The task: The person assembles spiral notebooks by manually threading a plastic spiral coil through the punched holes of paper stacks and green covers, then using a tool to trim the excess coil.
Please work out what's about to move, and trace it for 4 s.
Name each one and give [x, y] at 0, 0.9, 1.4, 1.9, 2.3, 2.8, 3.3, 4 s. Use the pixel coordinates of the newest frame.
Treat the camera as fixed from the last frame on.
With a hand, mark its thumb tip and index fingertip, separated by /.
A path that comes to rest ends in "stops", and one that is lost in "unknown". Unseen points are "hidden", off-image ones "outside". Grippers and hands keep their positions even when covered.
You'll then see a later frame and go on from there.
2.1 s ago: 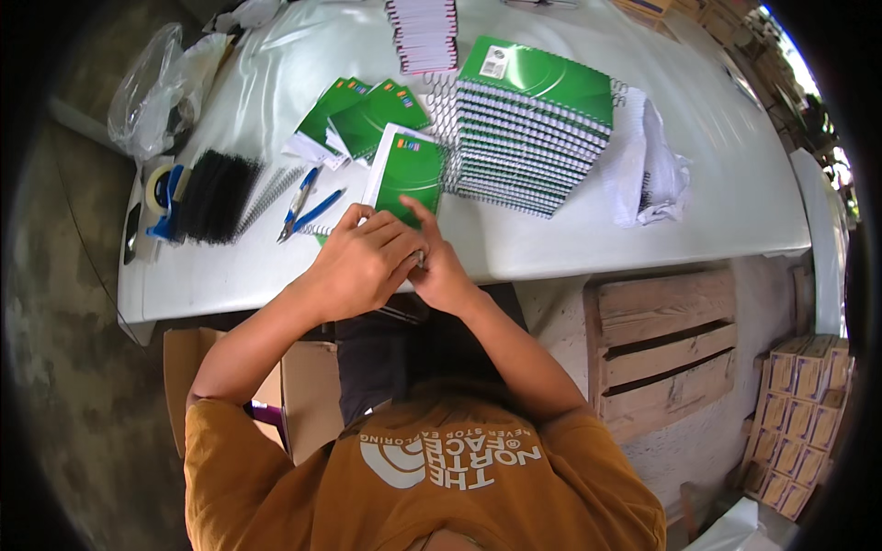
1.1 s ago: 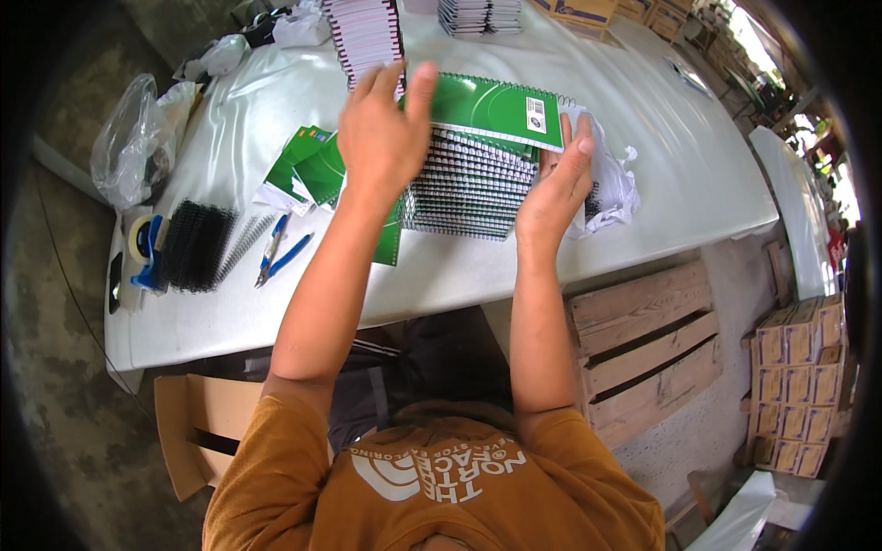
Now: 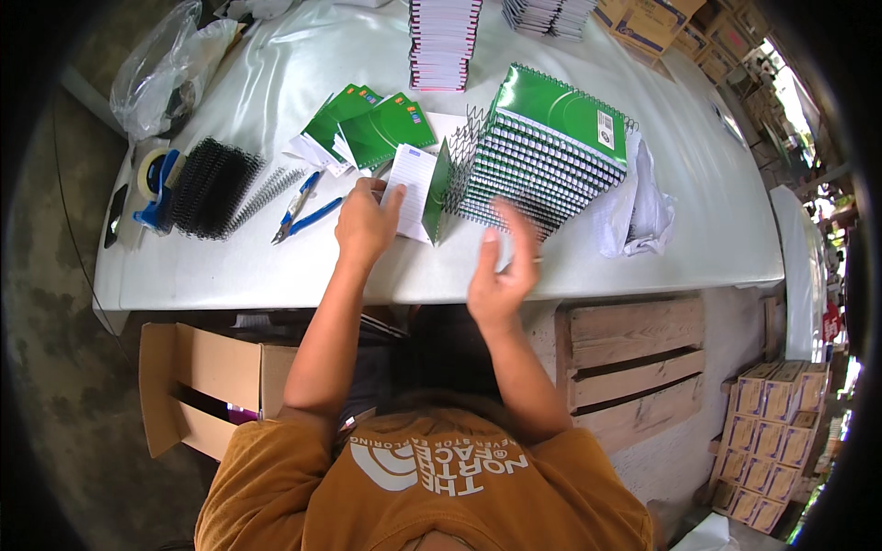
green notebook: [419, 193] [398, 228] [417, 233] [479, 262] [475, 267] [458, 328] [511, 274] [423, 255]
blue-handled cutting pliers: [298, 214] [298, 214] [298, 214] [298, 214] [298, 214] [298, 214] [301, 203] [366, 200]
left hand: [409, 189]/[375, 190] [389, 230]/[372, 240] [403, 243]/[406, 233] [402, 213]/[396, 220] [391, 195]/[367, 187] [438, 333]/[425, 259] [319, 218]/[312, 207] [353, 265]/[364, 231]
right hand: [483, 235]/[497, 207] [416, 281]/[441, 233] [446, 243]/[443, 222] [518, 262]/[509, 237] [510, 262]/[501, 243] [489, 322]/[473, 307] [552, 282]/[559, 252] [434, 269]/[440, 246]

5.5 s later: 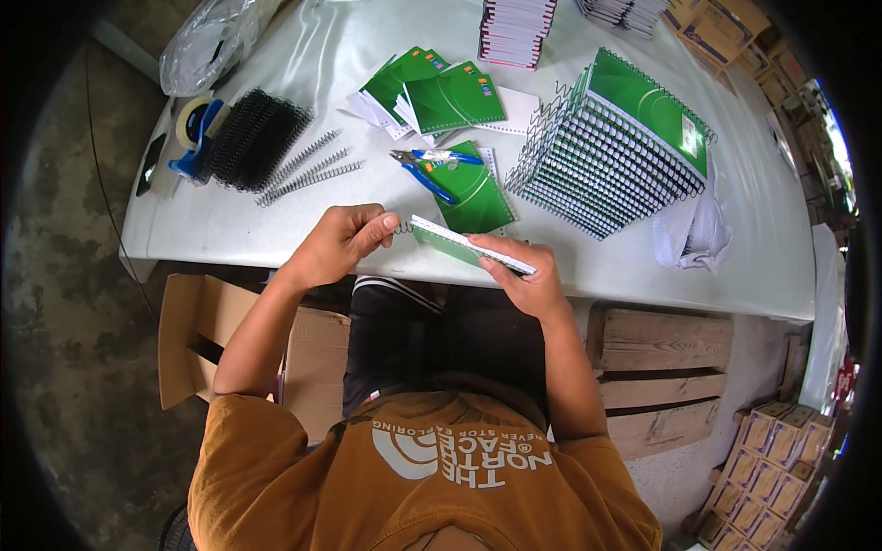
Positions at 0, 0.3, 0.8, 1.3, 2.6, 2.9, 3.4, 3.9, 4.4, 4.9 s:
green notebook: [466, 248] [467, 253] [463, 250] [447, 278] [447, 259] [441, 251] [456, 255] [669, 112] [655, 110] [655, 110]
green notebook: [464, 189] [464, 189] [464, 189] [464, 189] [464, 189] [464, 189] [464, 189] [464, 189] [464, 189] [507, 244]
blue-handled cutting pliers: [426, 165] [426, 165] [426, 165] [426, 165] [426, 165] [426, 165] [426, 165] [426, 165] [448, 167] [414, 164]
black spiral coil: [394, 229] [397, 227] [398, 211] [376, 220] [399, 219] [399, 228] [423, 247] [665, 137] [647, 133] [647, 133]
left hand: [396, 218]/[383, 248] [400, 218]/[387, 245] [422, 246]/[420, 192] [409, 308]/[374, 230] [466, 286]/[485, 246] [462, 261]/[471, 245] [470, 280]/[474, 252] [609, 89]/[613, 62] [459, 159]/[464, 127] [448, 189]/[454, 160]
right hand: [483, 262]/[472, 240] [484, 266]/[472, 248] [473, 265]/[466, 235] [455, 281]/[440, 251] [440, 271]/[438, 246] [437, 260]/[437, 243] [449, 266]/[449, 242] [717, 183]/[709, 144] [568, 279]/[554, 265] [521, 276]/[513, 271]

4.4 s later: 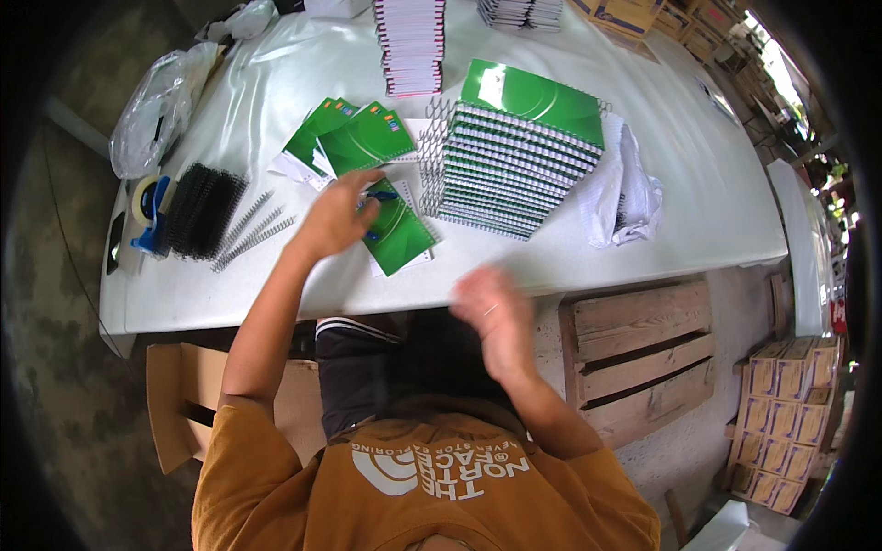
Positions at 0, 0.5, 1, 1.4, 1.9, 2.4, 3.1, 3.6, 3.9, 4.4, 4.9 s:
green notebook: [393, 227] [437, 265] [421, 241] [412, 250] [417, 242] [408, 247] [390, 265] [388, 269] [377, 288] [387, 299] [390, 287]
blue-handled cutting pliers: [369, 207] [336, 210] [323, 212] stops
black spiral coil: hidden hidden [252, 235] [253, 230] [301, 240] [303, 229] [300, 232] [307, 229] [299, 253] [310, 262] [348, 260]
left hand: [380, 196]/[380, 166] [375, 226]/[375, 198] [386, 249]/[382, 218] [272, 213]/[258, 200] [349, 229]/[347, 237] [343, 216]/[342, 240] [340, 262]/[342, 216] [351, 267]/[328, 204] [357, 293]/[296, 220] [377, 333]/[322, 246] [400, 353]/[370, 274]
right hand: [497, 285]/[484, 275] [456, 292]/[450, 289] [429, 251]/[435, 230] [425, 259]/[414, 230] [428, 252]/[418, 229] [420, 259]/[408, 235] [402, 274]/[389, 251] [399, 278]/[382, 254] [391, 290]/[371, 267] stops

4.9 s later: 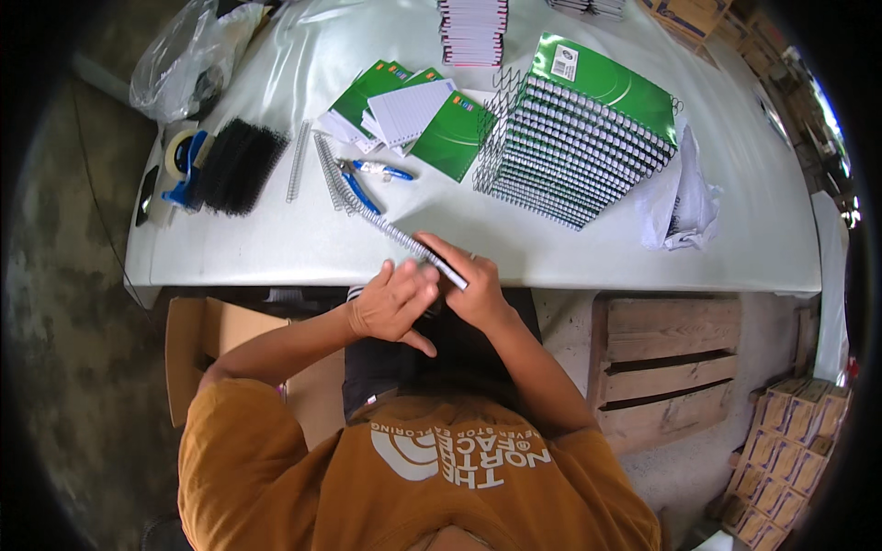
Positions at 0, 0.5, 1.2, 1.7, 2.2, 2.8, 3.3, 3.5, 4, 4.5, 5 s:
green notebook: [427, 260] [426, 253] [422, 241] [590, 125] [615, 78] [609, 83] stops
green notebook: [438, 127] [438, 127] [438, 127] [438, 127] [438, 127] [454, 130] [413, 128] [416, 137] [414, 135] [400, 138] [360, 136]
black spiral coil: [386, 229] [398, 230] [394, 230] [658, 98] [633, 61] [621, 57] stops
left hand: [430, 330]/[408, 246] [454, 286]/[465, 236] [444, 265]/[456, 251] [540, 140]/[449, 25] [582, 53]/[554, 38] [452, 140]/[424, 120] [388, 135]/[360, 103] [389, 153]/[359, 120] [390, 155]/[347, 116] [393, 167]/[334, 125] [331, 165]/[303, 155]
right hand: [427, 271]/[417, 237] [429, 271]/[425, 246] [430, 264]/[428, 255] [652, 203]/[664, 164] [685, 119]/[673, 100] [531, 233]/[561, 205] [454, 244]/[451, 221] [447, 239]/[443, 220] [411, 141]/[459, 108] [428, 100]/[453, 99] [396, 163]/[423, 121]

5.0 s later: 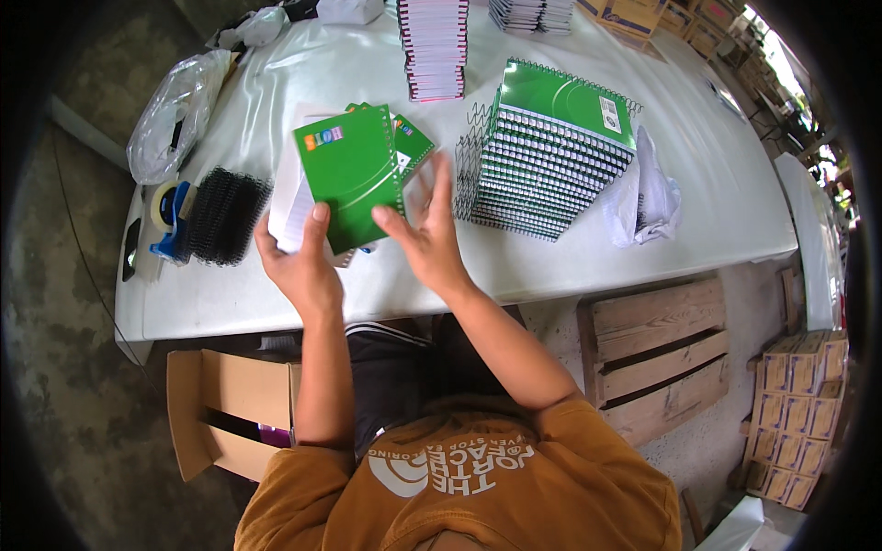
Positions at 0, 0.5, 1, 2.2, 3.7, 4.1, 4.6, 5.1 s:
green notebook: [347, 179] [428, 244] [433, 261] [443, 249] [426, 272] [425, 272] [427, 279] [419, 293]
black spiral coil: hidden [320, 214] [320, 214] [359, 232] [350, 249] [345, 244] [377, 246] [378, 263]
left hand: [326, 208]/[296, 200] [401, 253]/[385, 223] [412, 275]/[395, 236] [377, 228]/[374, 244] [368, 264]/[375, 241] [380, 261]/[380, 235] [411, 329]/[382, 260] [425, 339]/[389, 258]
right hand: [387, 202]/[405, 161] [459, 251]/[471, 212] [454, 267]/[470, 227] [459, 259]/[447, 239] [440, 281]/[428, 260] [441, 283]/[429, 262] [443, 287]/[435, 266] [439, 297]/[420, 274]

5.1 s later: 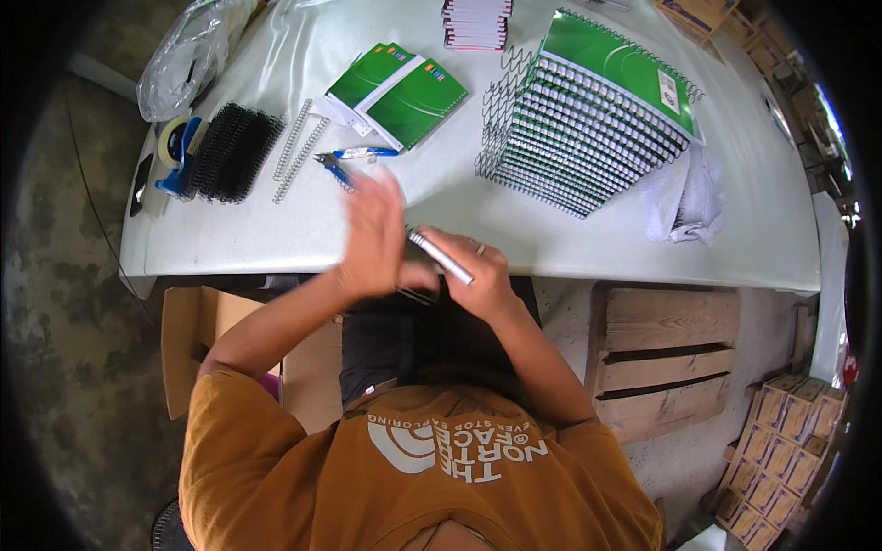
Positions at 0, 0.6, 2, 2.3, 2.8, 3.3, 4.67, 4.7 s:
green notebook: [427, 251] [425, 230] [432, 222] [520, 211] [615, 64] [622, 67] stops
black spiral coil: [386, 212] [388, 195] [399, 212] [526, 184] [625, 43] [636, 46] stops
left hand: [427, 301]/[399, 207] [450, 324]/[435, 232] [457, 250]/[471, 231] [481, 182]/[490, 148] [554, 36]/[534, 20] [395, 108]/[367, 101] [424, 126]/[437, 105] [424, 119]/[436, 99]
right hand: [449, 258]/[431, 230] [434, 249]/[438, 205] [445, 238]/[453, 183] [556, 228]/[587, 186] [684, 121]/[704, 99] [513, 242]/[558, 194] [470, 238]/[478, 202] [469, 238]/[477, 201]

